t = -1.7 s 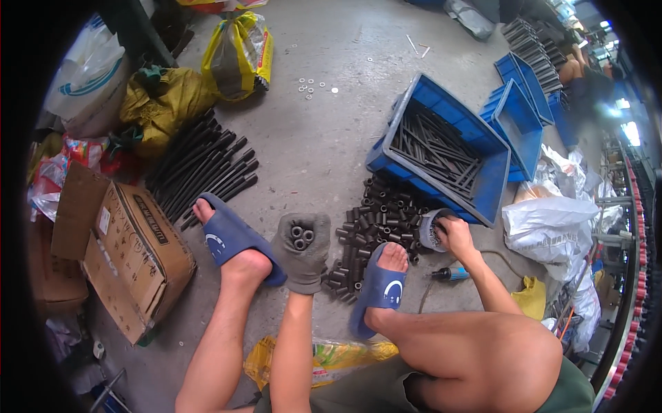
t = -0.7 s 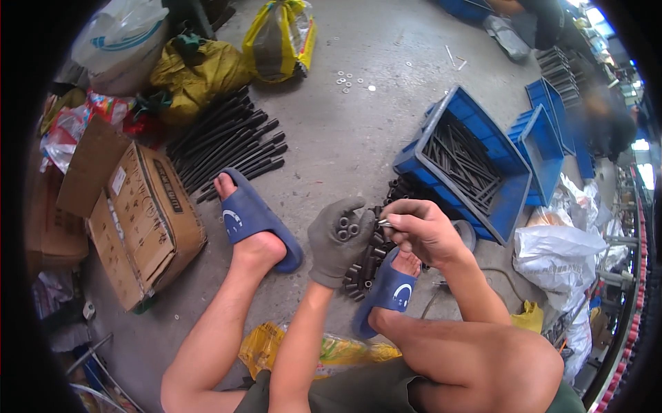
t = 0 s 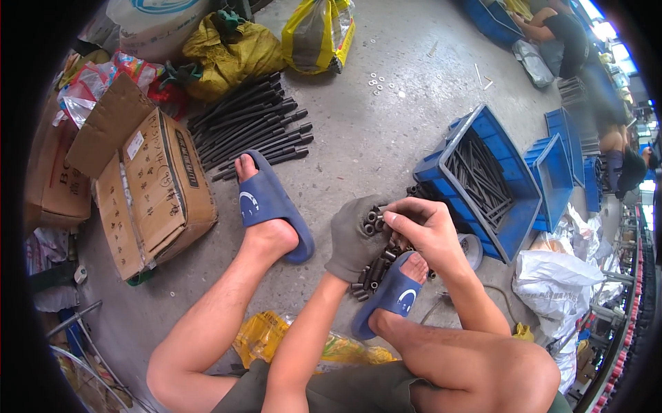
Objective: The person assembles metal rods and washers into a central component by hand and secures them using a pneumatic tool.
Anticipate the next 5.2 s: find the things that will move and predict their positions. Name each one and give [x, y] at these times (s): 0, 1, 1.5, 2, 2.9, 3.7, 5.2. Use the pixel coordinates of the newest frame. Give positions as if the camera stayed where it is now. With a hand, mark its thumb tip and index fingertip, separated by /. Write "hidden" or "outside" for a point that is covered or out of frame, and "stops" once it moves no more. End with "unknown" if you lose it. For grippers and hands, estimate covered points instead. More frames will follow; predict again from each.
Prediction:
first bunch of black rods with sleeves: [373, 221] [359, 214] [354, 220] [347, 228] [359, 214] [379, 200] [375, 202]
blue and silver pneumatic screwdriver: hidden hidden hidden [459, 297] [501, 196] [458, 188] [508, 197]
left hand: [394, 223]/[386, 205] [380, 214]/[374, 202] [376, 214]/[368, 202] [372, 215]/[361, 218] [382, 212]/[374, 202] [399, 196]/[388, 192] [398, 203]/[382, 197]
right hand: [387, 217]/[382, 217] [361, 228]/[368, 215] [376, 212]/[385, 205] [426, 338]/[427, 342] [428, 187]/[433, 154] [396, 181]/[404, 156] [422, 197]/[432, 161]

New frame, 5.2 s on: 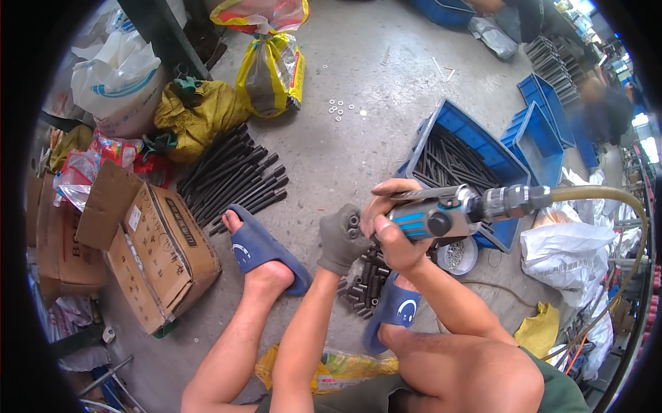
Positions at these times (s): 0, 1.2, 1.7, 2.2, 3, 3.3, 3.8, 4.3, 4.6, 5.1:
first bunch of black rods with sleeves: [354, 226] [281, 161] [231, 162] hidden hidden hidden hidden hidden hidden hidden
blue and silver pneumatic screwdriver: [430, 218] [510, 269] [466, 322] [465, 316] [466, 311] stops
second bunch of black rods: hidden hidden hidden hidden hidden [456, 145] [435, 150] [476, 127] [333, 204] [318, 227]
left hand: [376, 222]/[359, 220] [299, 150]/[276, 154] [241, 170]/[225, 158] [282, 187]/[275, 176] [336, 250]/[332, 244] [331, 248]/[327, 242] [335, 247]/[331, 241] [343, 223]/[335, 206] [345, 208]/[358, 193] [326, 220]/[336, 214]
right hand: [374, 223]/[377, 187] [519, 257]/[516, 242] [437, 373]/[433, 374] [428, 386]/[428, 385] [440, 170]/[453, 158] [448, 144]/[454, 148] [418, 146]/[432, 147] [461, 127]/[465, 122] [391, 169]/[385, 158] [358, 236]/[358, 220]

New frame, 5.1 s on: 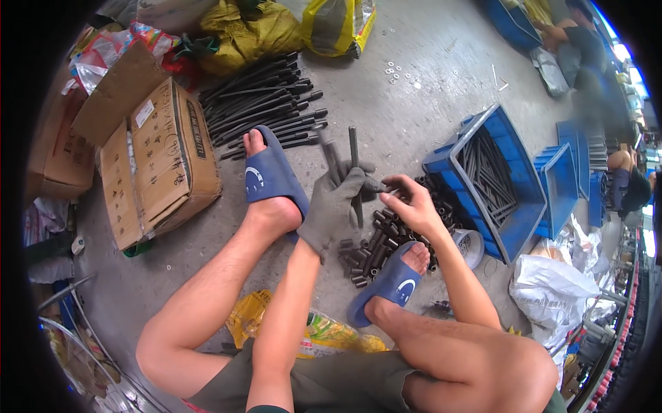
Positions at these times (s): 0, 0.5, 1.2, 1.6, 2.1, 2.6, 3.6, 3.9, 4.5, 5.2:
second bunch of black rods: [346, 176] [347, 180] [347, 187] [358, 190] [366, 193] [365, 191] [365, 187] [363, 182] [371, 196] [353, 194]
handful of short black sleeves: hidden [376, 208] [373, 215] [402, 186] [403, 190] [418, 186] hidden hidden hidden hidden
short black sleeve: hidden hidden hidden hidden hidden hidden hidden [386, 217] [392, 193] hidden
left hand: [359, 171]/[368, 168] [356, 185]/[361, 175] [359, 192]/[362, 177] [363, 196]/[368, 182] [366, 199]/[376, 182] [364, 200]/[371, 184] [366, 194]/[370, 182] [364, 192]/[368, 176] [374, 200]/[385, 186] [348, 201]/[341, 178]
right hand: [381, 199]/[384, 183] [377, 226]/[376, 216] [368, 224]/[368, 211] [392, 193]/[397, 177] [394, 196]/[394, 180] [403, 194]/[400, 179] [390, 178]/[400, 166] [384, 227]/[392, 221] [398, 200]/[396, 188] [332, 226]/[339, 170]

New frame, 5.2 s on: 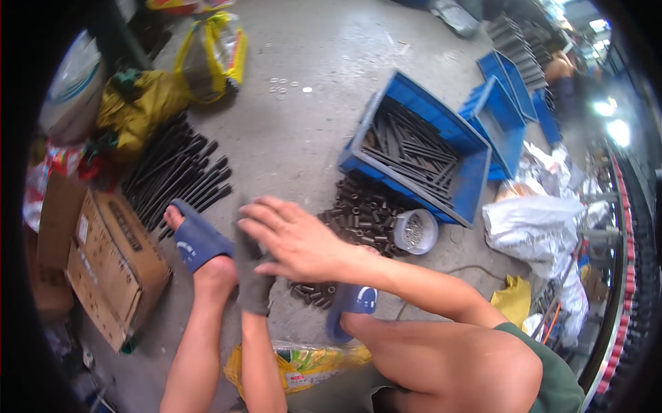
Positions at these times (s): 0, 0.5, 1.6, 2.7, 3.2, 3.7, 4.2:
second bunch of black rods: [275, 231] [255, 238] [276, 239] [287, 226] [287, 228] stops
few small silver screws: hidden hidden [428, 228] [282, 228] [287, 222] [284, 224] [281, 227]
left hand: [277, 236]/[263, 216] [285, 225]/[267, 215] [308, 242]/[293, 219] [305, 223]/[292, 216] [304, 223]/[290, 214] [308, 223]/[296, 215] [308, 225]/[297, 217]
right hand: [262, 270]/[244, 219] [417, 237]/[419, 227] [428, 228]/[420, 225] [303, 236]/[283, 228] [294, 226]/[285, 215] [286, 234]/[276, 226] [293, 230]/[284, 223]

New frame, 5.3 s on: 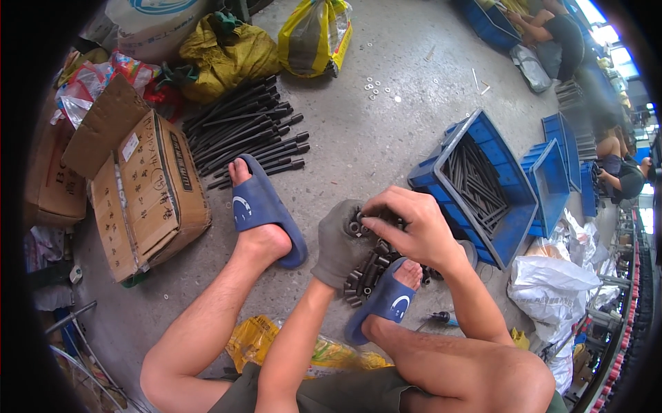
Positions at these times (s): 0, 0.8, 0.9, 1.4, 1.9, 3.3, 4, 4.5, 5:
blue and silver pneumatic screwdriver: [447, 318] [447, 318] [447, 318] [444, 317] [521, 279] [471, 195] [497, 207] [517, 213] [497, 219]
second bunch of black rods: [357, 224] [339, 224] [332, 226] [286, 202] [347, 221] [376, 210] [382, 215] stops
left hand: [380, 225]/[370, 213] [368, 225]/[355, 204] [352, 226]/[343, 208] [326, 215]/[323, 204] [375, 221]/[363, 203] [396, 208]/[381, 207] [401, 217]/[384, 212] [400, 219]/[387, 214] [399, 217]/[390, 207]
right hand: [369, 224]/[369, 212] [445, 243]/[442, 241] [462, 284]/[458, 286] [446, 305]/[442, 313] [529, 274]/[518, 261] [409, 185]/[412, 155] [428, 202]/[435, 180] [447, 205]/[449, 169] [415, 208]/[427, 186]

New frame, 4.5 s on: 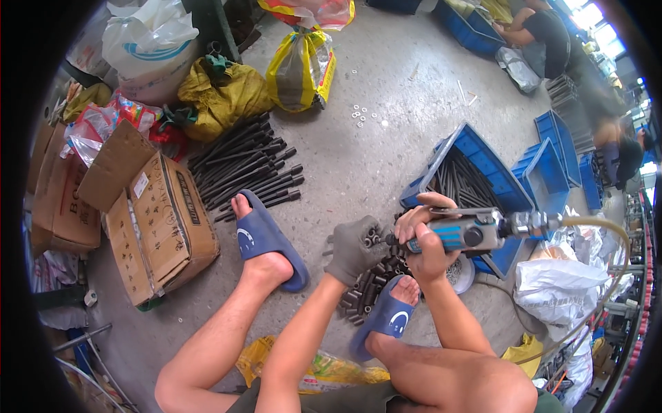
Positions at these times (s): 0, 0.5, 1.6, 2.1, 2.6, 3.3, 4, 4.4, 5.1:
blue and silver pneumatic screwdriver: [458, 232] [449, 238] [478, 333] [475, 328] [475, 328] [475, 328] hidden hidden hidden
second bunch of black rods: [372, 237] [370, 237] [247, 132] hidden hidden hidden hidden hidden hidden
third bunch of black rods: hidden hidden hidden hidden hidden [477, 197] [321, 217] [322, 244] [304, 248]
left hand: [389, 240]/[375, 236] [389, 238]/[380, 230] [256, 137]/[236, 116] [257, 185]/[247, 170] [298, 232]/[295, 220] [348, 238]/[348, 229] [334, 208]/[338, 204] [329, 243]/[328, 232] [320, 244]/[319, 234]
right hand: [418, 226]/[420, 192] [391, 232]/[402, 209] [472, 334]/[470, 333] [437, 339]/[438, 337] [458, 204]/[462, 191] [472, 201]/[472, 194] [374, 259]/[377, 243] [350, 289]/[348, 280] [345, 292]/[336, 280]

